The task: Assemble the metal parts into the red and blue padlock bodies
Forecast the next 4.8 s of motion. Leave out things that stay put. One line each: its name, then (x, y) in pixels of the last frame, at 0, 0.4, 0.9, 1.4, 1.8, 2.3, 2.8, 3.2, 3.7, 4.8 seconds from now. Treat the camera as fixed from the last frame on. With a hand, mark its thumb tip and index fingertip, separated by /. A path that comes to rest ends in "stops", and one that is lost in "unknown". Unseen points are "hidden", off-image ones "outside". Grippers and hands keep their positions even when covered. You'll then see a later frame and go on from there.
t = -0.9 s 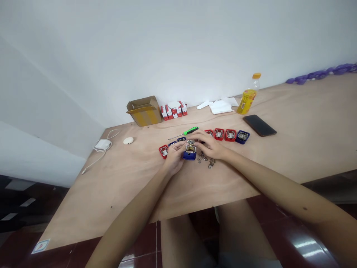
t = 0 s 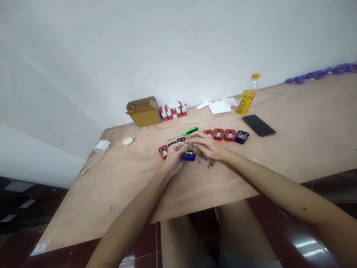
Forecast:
right hand: (195, 144)/(186, 142) (195, 144)/(186, 141) (195, 144)/(187, 142) (195, 144)/(186, 142) (195, 144)/(185, 143) (195, 143)/(191, 144) stops

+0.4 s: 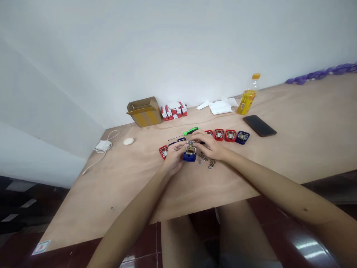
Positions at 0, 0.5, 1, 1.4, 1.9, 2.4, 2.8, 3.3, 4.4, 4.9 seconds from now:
right hand: (195, 144)/(187, 141) (195, 144)/(187, 142) (195, 144)/(186, 142) (195, 145)/(185, 143) (195, 143)/(191, 144) stops

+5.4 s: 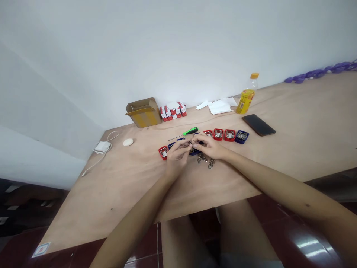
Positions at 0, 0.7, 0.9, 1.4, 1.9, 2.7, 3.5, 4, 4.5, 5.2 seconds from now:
blue padlock body: (195, 150) (190, 147) (189, 148) (189, 147) (192, 145) (187, 140) stops
left hand: (191, 148)/(195, 149) (184, 143)/(186, 139) (181, 143)/(185, 138) (185, 143)/(188, 138) (187, 144)/(189, 140) (193, 146)/(186, 136) (190, 144)/(185, 133) (191, 145)/(185, 135) stops
right hand: (193, 145)/(191, 146) (195, 137)/(190, 135) (192, 143)/(186, 138) (190, 147)/(186, 140) (192, 136)/(187, 138) (192, 140)/(188, 133) (191, 145)/(187, 133) (191, 147)/(187, 133) stops

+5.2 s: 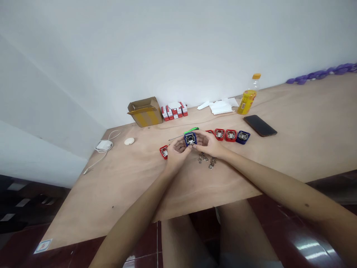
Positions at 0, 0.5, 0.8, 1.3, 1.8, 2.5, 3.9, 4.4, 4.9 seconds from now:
blue padlock body: (181, 146) (181, 146) (181, 146) (181, 146) (181, 146) (181, 146) (188, 151) (187, 147) (186, 146)
right hand: (192, 147)/(189, 134) (193, 146)/(190, 133) (193, 146)/(189, 132) (194, 151)/(188, 134) (196, 151)/(188, 138) (195, 146)/(194, 147) (196, 145)/(190, 143) stops

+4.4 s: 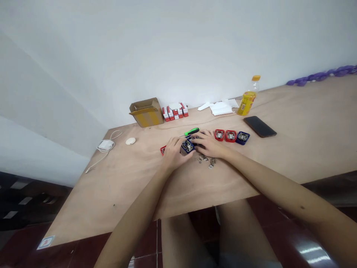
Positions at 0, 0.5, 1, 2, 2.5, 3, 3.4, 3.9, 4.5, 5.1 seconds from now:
blue padlock body: (187, 147) (187, 146) (189, 147) (189, 147) (197, 150) (199, 154) (189, 154) (189, 153) (191, 154) (196, 152)
small metal lock part: hidden hidden hidden hidden hidden hidden (201, 157) (200, 157) (197, 141) (194, 142)
left hand: (192, 149)/(190, 139) (191, 149)/(189, 138) (191, 150)/(190, 139) (195, 151)/(190, 138) (202, 159)/(195, 136) (193, 146)/(195, 145) (184, 141)/(186, 143) (184, 140)/(186, 141) (187, 141)/(188, 145) (192, 143)/(191, 148)
right hand: (195, 146)/(190, 144) (195, 146)/(189, 144) (195, 142)/(189, 141) (193, 147)/(187, 145) (198, 137)/(197, 142) (195, 141)/(194, 145) (197, 149)/(202, 148) (202, 160)/(201, 160) (198, 142)/(198, 143) (196, 142)/(192, 141)

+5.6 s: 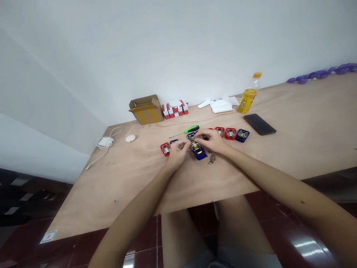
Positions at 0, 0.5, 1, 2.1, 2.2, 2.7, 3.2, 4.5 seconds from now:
small metal lock part: (193, 139) (193, 141) (193, 143) (197, 142) (200, 144) (197, 141) (194, 140) (199, 135)
right hand: (195, 140)/(194, 139) (194, 140)/(196, 141) (194, 143)/(196, 143) (198, 143)/(199, 146) (201, 146)/(201, 148) (199, 141)/(198, 144) (197, 139)/(194, 139) (198, 134)/(198, 130)

